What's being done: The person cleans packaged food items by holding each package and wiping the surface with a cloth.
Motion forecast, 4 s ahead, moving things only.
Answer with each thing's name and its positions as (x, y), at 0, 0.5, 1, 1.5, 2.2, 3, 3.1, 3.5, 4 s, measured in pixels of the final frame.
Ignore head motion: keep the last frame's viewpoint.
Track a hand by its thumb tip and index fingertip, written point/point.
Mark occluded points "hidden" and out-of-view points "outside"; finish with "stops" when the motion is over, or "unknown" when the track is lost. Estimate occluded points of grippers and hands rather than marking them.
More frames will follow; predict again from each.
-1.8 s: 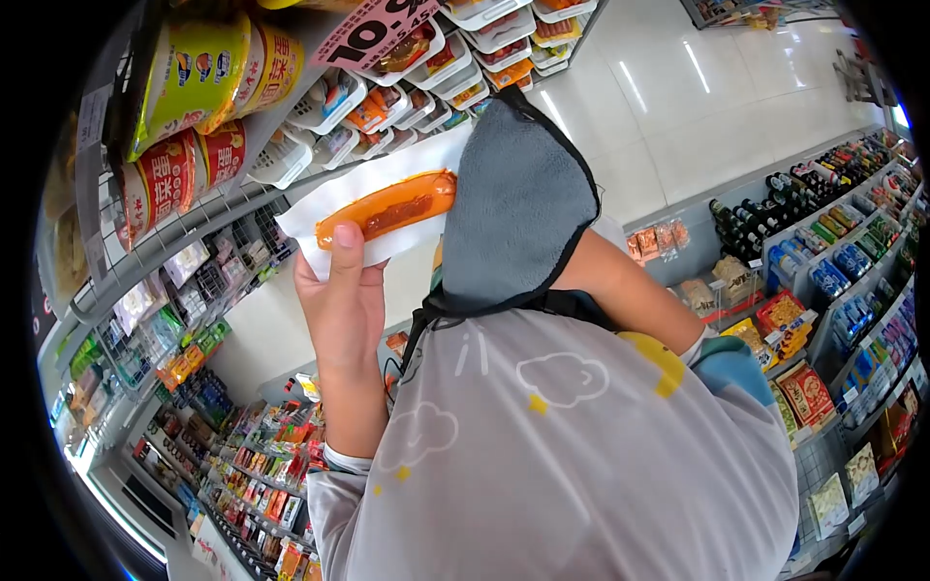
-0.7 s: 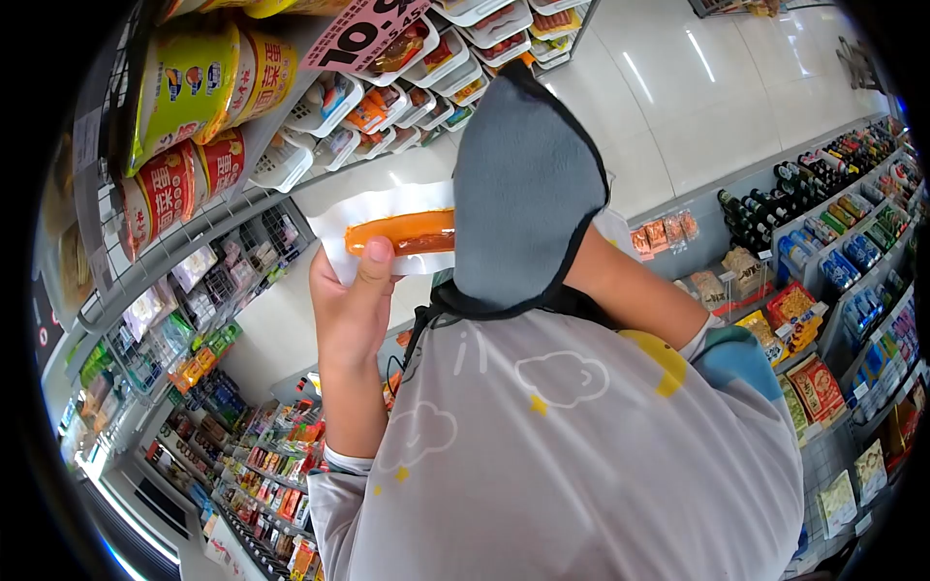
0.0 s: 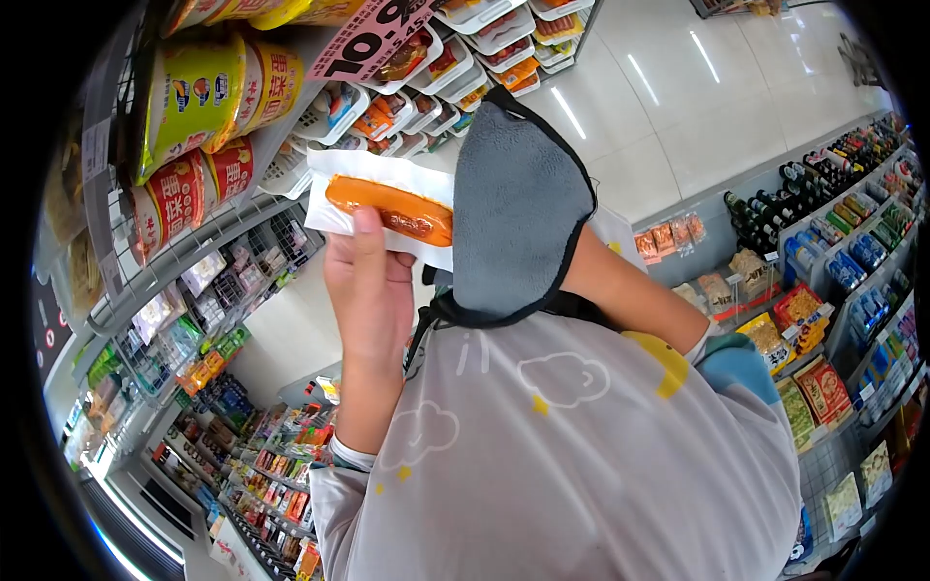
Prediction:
yellow and white sausage packet: (388, 209) (386, 173) (455, 212) (453, 239) (477, 180) (384, 140) (399, 172) (417, 217) (326, 290)
gray and purple cloth: (519, 206) (499, 213) (525, 171) (515, 193) (560, 175) (484, 177) (504, 166) (476, 166) (338, 266)
left hand: (346, 219)/(370, 184) (377, 195)/(401, 181) (487, 236)/(475, 222) (467, 258)/(450, 244) (498, 208)/(486, 175) (380, 168)/(430, 122) (389, 173)/(437, 133) (384, 208)/(432, 163) (306, 280)/(332, 234)
right hand: (471, 257)/(457, 211) (436, 252)/(425, 208) (482, 199)/(471, 144) (479, 213)/(451, 157) (503, 194)/(502, 142) (479, 256)/(473, 163) (521, 198)/(542, 116) (485, 225)/(508, 157) (355, 306)/(340, 227)

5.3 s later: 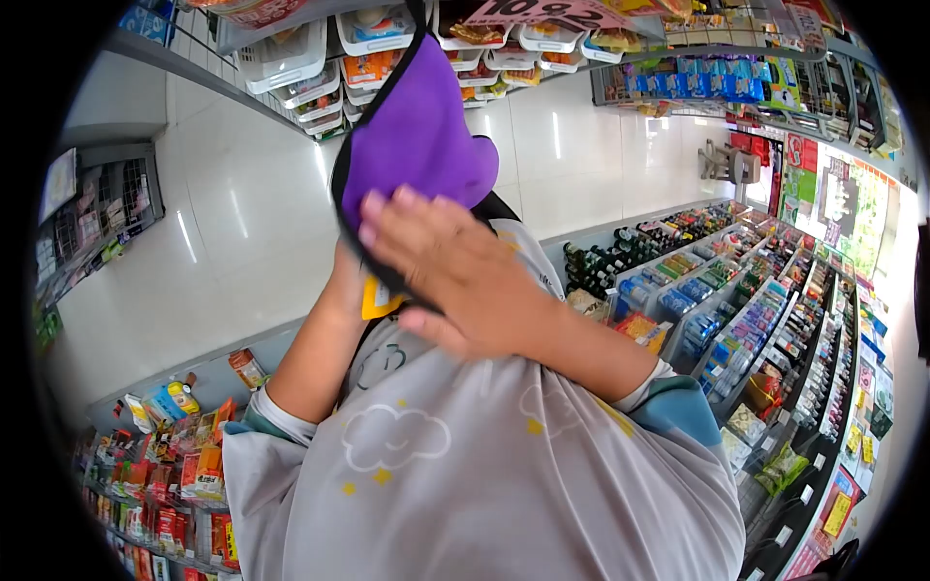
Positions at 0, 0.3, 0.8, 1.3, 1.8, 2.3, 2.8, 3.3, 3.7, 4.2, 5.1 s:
yellow and white sausage packet: (378, 298) (426, 264) (358, 279) (361, 290) (234, 170) (256, 274) (368, 333) (322, 282) (293, 245) (339, 221) (298, 249)
gray and purple cloth: (414, 153) (434, 149) (388, 157) (326, 155) (299, 208) (303, 209) (327, 184) (308, 240) (366, 311) (388, 316) (405, 304)
left hand: (376, 197)/(414, 178) (408, 195)/(429, 163) (339, 181)/(381, 161) (323, 185)/(350, 137) (252, 195)/(288, 190) (262, 220)/(292, 184) (308, 236)/(347, 199) (259, 243)/(282, 211) (259, 226)/(282, 201) (292, 226)/(290, 220) (308, 253)/(320, 198)
right hand: (400, 313)/(374, 235) (444, 199)/(444, 160) (386, 274)/(381, 226) (345, 229)/(337, 168) (327, 309)/(336, 274) (329, 323)/(328, 273) (332, 259)/(322, 195) (346, 340)/(322, 328) (350, 348)/(357, 250) (379, 269)/(371, 258) (422, 339)/(420, 300)

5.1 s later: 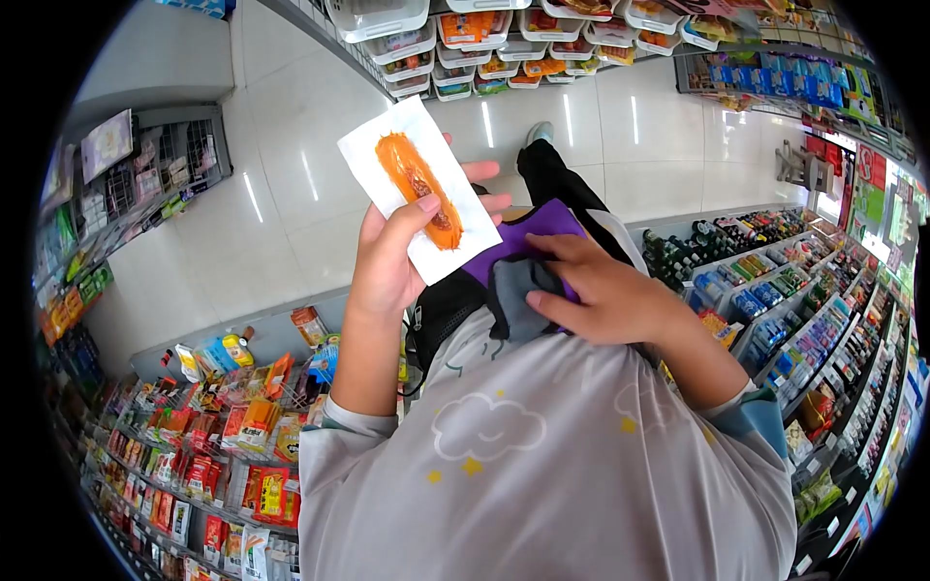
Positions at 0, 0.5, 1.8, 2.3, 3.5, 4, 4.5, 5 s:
yellow and white sausage packet: (418, 190) (434, 182) (488, 223) (489, 240) (448, 178) (459, 218) (448, 225) (436, 232)
gray and purple cloth: (523, 266) (616, 154) (530, 173) (501, 158) (498, 124) (482, 133) (458, 145) (469, 149)
left hand: (435, 194)/(446, 139) (455, 186)/(467, 134) (474, 188)/(501, 161) (460, 171)/(510, 158) (403, 135)/(465, 124) (448, 146)/(482, 139) (385, 130)/(432, 112) (404, 157)/(455, 145)
right hand: (540, 306)/(537, 264) (656, 195)/(649, 205) (522, 236)/(519, 196) (505, 221)/(502, 182) (537, 205)/(524, 138) (497, 220)/(486, 163) (466, 274)/(447, 219) (454, 230)/(459, 192)

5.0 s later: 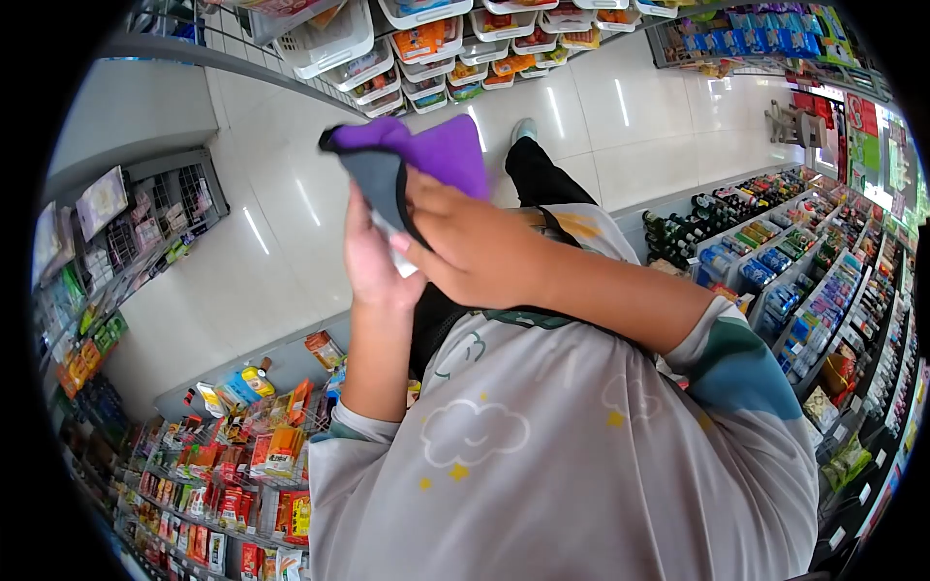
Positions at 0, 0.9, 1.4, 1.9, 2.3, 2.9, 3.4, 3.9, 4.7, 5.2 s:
yellow and white sausage packet: (395, 250) (484, 162) (689, 118) (677, 100) (604, 63) (599, 60) (636, 37) (580, 45) (585, 66) (560, 95)
gray and purple cloth: (407, 167) (583, 266) (735, 204) (718, 190) (669, 184) (663, 176) (689, 140) (664, 72) (675, 79) (657, 89)
left hand: (355, 184)/(399, 165) (447, 134)/(476, 96) (712, 131)/(667, 88) (704, 114)/(652, 68) (635, 95)/(560, 34) (632, 94)/(565, 31) (635, 87)/(531, 6) (614, 72)/(560, 27) (616, 77)/(580, 49) (584, 79)/(576, 101)
right hand: (401, 247)/(408, 209) (559, 235)/(523, 226) (729, 172)/(693, 147) (718, 143)/(679, 127) (677, 108)/(619, 92) (668, 113)/(618, 96) (673, 105)/(670, 53) (628, 139)/(649, 64) (624, 144)/(633, 47) (606, 167)/(606, 81)

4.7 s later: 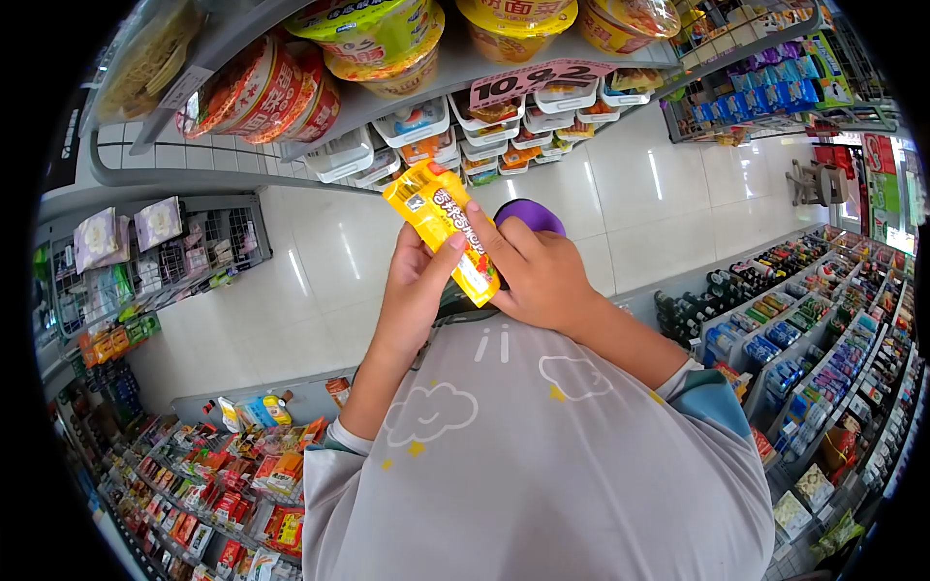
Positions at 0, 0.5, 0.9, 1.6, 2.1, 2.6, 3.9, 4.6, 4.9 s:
yellow and white sausage packet: (445, 229) (438, 247) (411, 253) (414, 258) (426, 257) (428, 254) (466, 224) (434, 251) (430, 253)
gray and purple cloth: (529, 219) (523, 227) (519, 233) (518, 231) (523, 232) (527, 230) (500, 293) (507, 281) (504, 285)
left hand: (459, 238)/(453, 210) (450, 236)/(464, 243) (410, 240)/(428, 233) (406, 245)/(427, 237) (423, 245)/(446, 243) (422, 246)/(447, 241) (444, 255)/(449, 299) (421, 249)/(450, 250) (433, 251)/(446, 247)
right hand: (490, 277)/(473, 211) (481, 292)/(465, 235) (475, 293)/(456, 253) (476, 294)/(446, 260) (477, 291)/(455, 254) (478, 287)/(460, 248) (499, 234)/(483, 236) (488, 286)/(464, 243) (484, 290)/(461, 249)

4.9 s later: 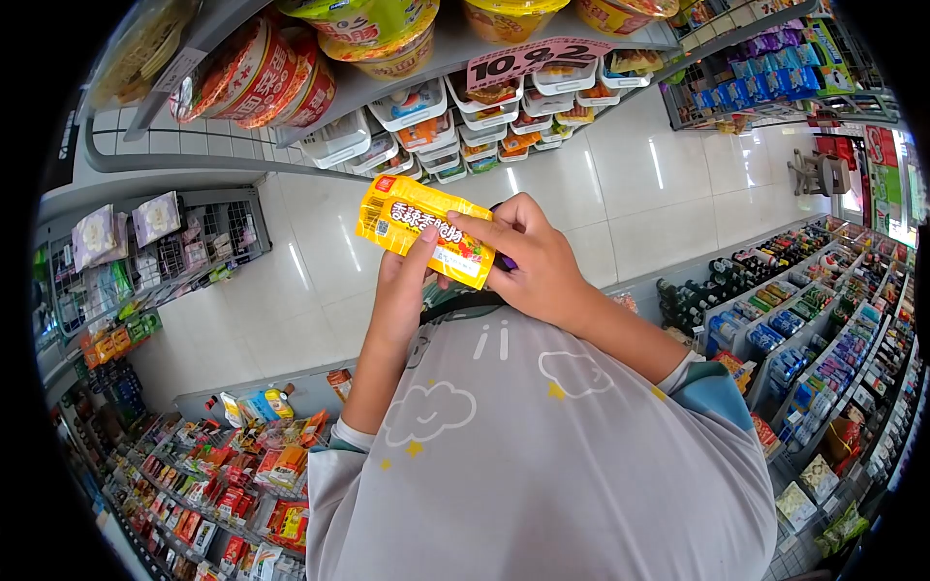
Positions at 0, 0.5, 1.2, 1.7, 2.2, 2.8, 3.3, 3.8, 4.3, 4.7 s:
yellow and white sausage packet: (426, 229) (428, 248) (495, 223) (477, 170) hidden hidden hidden hidden hidden hidden
gray and purple cloth: (503, 261) (538, 220) (502, 205) (493, 201) (474, 167) (482, 167) (476, 178) (444, 185) (449, 177) (442, 183)
left hand: (429, 227)/(443, 223) (423, 236)/(439, 240) (508, 270)/(498, 251) (516, 295)/(492, 287) (504, 282)/(490, 275) (516, 279)/(504, 273) (518, 281)/(506, 277) (544, 271)/(534, 264) stops
right hand: (482, 267)/(457, 224) (480, 286)/(462, 243) (509, 240)/(522, 235) (486, 172)/(485, 184) (473, 144)/(465, 152) (470, 150)/(474, 145) (464, 163)/(463, 154) (436, 170)/(427, 155) (428, 155)/(433, 148) (427, 161)/(438, 153)

